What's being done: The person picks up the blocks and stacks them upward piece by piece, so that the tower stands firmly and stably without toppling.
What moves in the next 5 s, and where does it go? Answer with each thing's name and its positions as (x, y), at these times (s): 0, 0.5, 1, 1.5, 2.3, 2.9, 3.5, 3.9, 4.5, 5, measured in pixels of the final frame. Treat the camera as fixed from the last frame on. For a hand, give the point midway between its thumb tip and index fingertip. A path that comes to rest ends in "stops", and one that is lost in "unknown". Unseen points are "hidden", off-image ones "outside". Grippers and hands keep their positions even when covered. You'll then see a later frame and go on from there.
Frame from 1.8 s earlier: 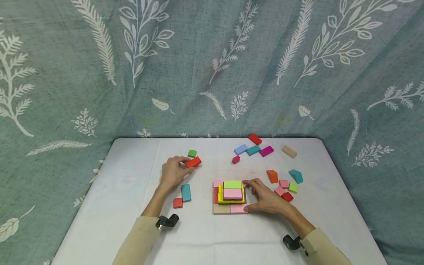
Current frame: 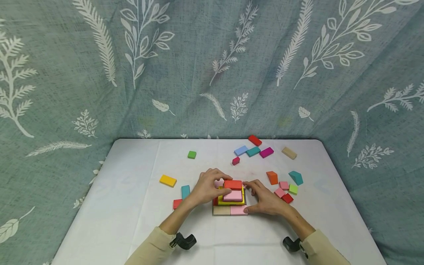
yellow rectangular block: (168, 180) (168, 180) (168, 180) (168, 180) (170, 180) (210, 182) (230, 194) stops
left hand: (224, 185) (220, 182) (184, 176) (161, 180) (162, 181) (199, 183) (220, 194) (222, 195) (224, 195) (217, 190)

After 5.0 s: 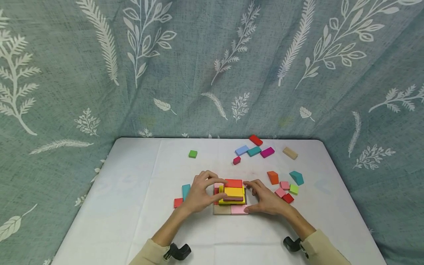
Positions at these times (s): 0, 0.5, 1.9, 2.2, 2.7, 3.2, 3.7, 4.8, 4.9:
teal rectangular block: (186, 191) (186, 191) (208, 178) (226, 179) (233, 182) stops
left hand: (218, 189) (182, 182) (198, 179) (216, 179) (224, 183) (224, 182) (221, 180) (210, 196) (210, 196)
right hand: (235, 196) (235, 196) (235, 196) (235, 195) (235, 195) (235, 195) (235, 195) (237, 192) (240, 186)

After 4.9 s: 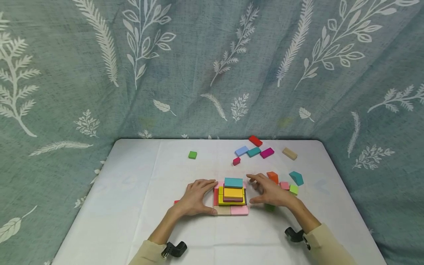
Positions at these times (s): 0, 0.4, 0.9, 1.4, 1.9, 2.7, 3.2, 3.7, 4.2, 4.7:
magenta rectangular block: (267, 153) (267, 153) (267, 153) (267, 154) (258, 156) (237, 192) (237, 192) stops
right hand: (240, 187) (257, 155) (262, 151) (262, 153) (254, 158) (234, 193) (235, 192) (233, 193) (232, 193) (236, 188)

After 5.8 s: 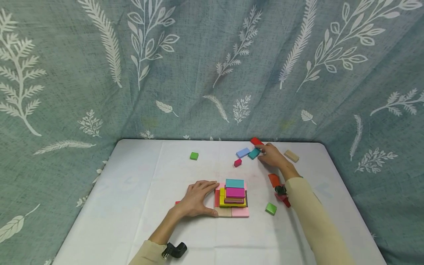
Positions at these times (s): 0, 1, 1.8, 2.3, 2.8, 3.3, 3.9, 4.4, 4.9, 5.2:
teal rectangular block: (254, 153) (250, 166) (235, 184) stops
plain wood rectangular block: (291, 156) (291, 156) (291, 156) (291, 156) (291, 156) (291, 156) (291, 156) (291, 155) (270, 153) (250, 171)
right hand: (249, 152) (246, 170) (234, 187) (233, 186) (233, 186) (240, 177) (286, 155) (287, 157) (266, 156) (246, 174)

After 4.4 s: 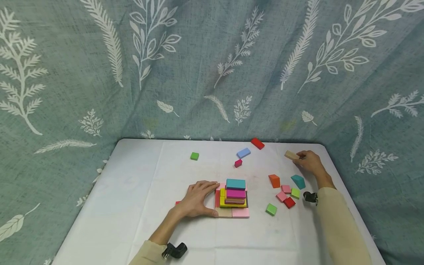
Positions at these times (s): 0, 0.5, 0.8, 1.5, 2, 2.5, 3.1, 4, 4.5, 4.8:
plain wood rectangular block: (292, 156) (272, 154) (251, 172) (239, 193) stops
right hand: (287, 158) (266, 156) (247, 175) (235, 195) (234, 195) (233, 196) (233, 195) (277, 189) stops

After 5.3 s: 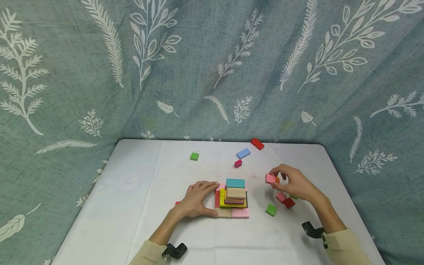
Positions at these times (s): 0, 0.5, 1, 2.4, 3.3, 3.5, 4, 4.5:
small pink square block: (270, 179) (246, 182) (242, 182) stops
right hand: (263, 181) (239, 184) (234, 185) (234, 184) (276, 183) (282, 187) (286, 194) (282, 190)

